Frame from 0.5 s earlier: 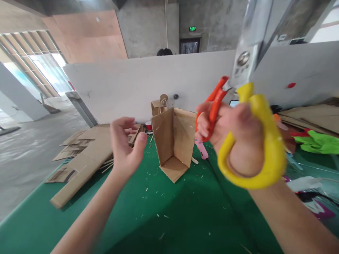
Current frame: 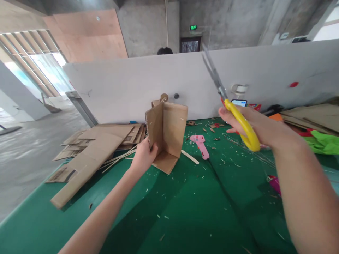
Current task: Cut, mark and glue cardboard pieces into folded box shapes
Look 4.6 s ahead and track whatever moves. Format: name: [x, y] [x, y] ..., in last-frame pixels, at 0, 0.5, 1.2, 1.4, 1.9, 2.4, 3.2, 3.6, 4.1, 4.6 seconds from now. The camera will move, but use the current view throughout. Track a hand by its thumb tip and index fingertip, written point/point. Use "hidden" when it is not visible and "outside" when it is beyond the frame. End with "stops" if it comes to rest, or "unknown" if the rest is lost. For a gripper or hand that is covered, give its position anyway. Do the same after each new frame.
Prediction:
three-sided folded cardboard box: [166, 137] [159, 138] [162, 139] [163, 139] [162, 139] [162, 141] [162, 141] stops
left hand: [155, 144]/[157, 144] [144, 141]/[145, 142] [147, 141]/[147, 143] [148, 142]/[148, 143] [149, 143]/[147, 144] [148, 143]/[148, 144] [148, 143]/[148, 144] [147, 143]/[147, 144] stops

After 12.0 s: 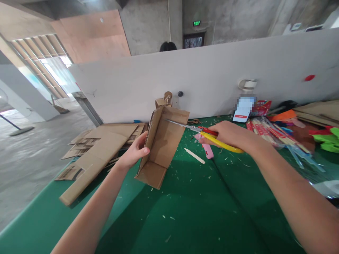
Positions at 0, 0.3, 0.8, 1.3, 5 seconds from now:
scissors with red and yellow handles: [201, 132] [200, 132] [203, 133] [201, 133] [207, 135]
three-sided folded cardboard box: [160, 145] [160, 146] [161, 147] [161, 149] [154, 155]
left hand: [149, 149]/[156, 133] [147, 148]/[156, 132] [145, 150]/[157, 133] [142, 149]/[154, 137] [140, 137]/[155, 138]
right hand: [200, 143]/[213, 143] [198, 143]/[216, 145] [204, 145]/[214, 146] [201, 143]/[208, 144] [208, 146]/[216, 145]

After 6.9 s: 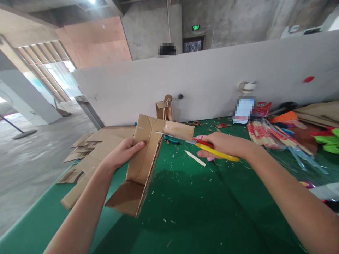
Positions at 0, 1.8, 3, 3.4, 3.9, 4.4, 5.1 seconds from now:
scissors with red and yellow handles: [197, 143] [204, 138] [200, 139] [199, 140] [197, 141] [195, 142] [193, 145]
three-sided folded cardboard box: [141, 165] [133, 156] [144, 161] [146, 161] [149, 162] [149, 161] [146, 163]
left hand: [147, 143]/[147, 149] [142, 141]/[140, 141] [148, 141]/[147, 140] [147, 140]/[150, 140] [154, 142]/[154, 143] stops
right hand: [199, 156]/[207, 154] [204, 149]/[212, 151] [201, 151]/[208, 150] [200, 151]/[207, 150] [197, 152]/[205, 151] [194, 151]/[201, 151] [191, 154]/[205, 156]

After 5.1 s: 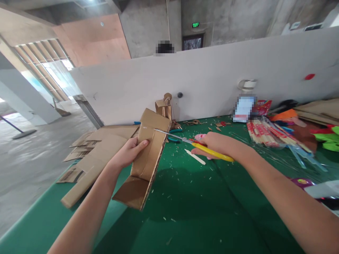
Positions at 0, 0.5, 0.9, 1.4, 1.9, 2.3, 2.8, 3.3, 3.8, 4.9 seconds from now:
three-sided folded cardboard box: [146, 162] [143, 162] [142, 163] [144, 165] [146, 165] [146, 165] [144, 167] [144, 170] [146, 171] [153, 178]
left hand: [151, 142]/[154, 142] [148, 142]/[150, 144] [148, 144]/[150, 145] [152, 145]/[151, 150] [154, 147]/[150, 153] [154, 147]/[152, 150] [153, 145]/[150, 151] [153, 145]/[154, 149] [154, 144]/[157, 148] [162, 149]/[156, 157]
right hand: [191, 152]/[205, 155] [189, 154]/[205, 155] [189, 158]/[201, 159] [188, 157]/[200, 157] [187, 155]/[202, 156] [186, 154]/[203, 154] [187, 153]/[204, 153] [188, 158]/[200, 156] [192, 155]/[199, 155] [186, 156]/[201, 156]

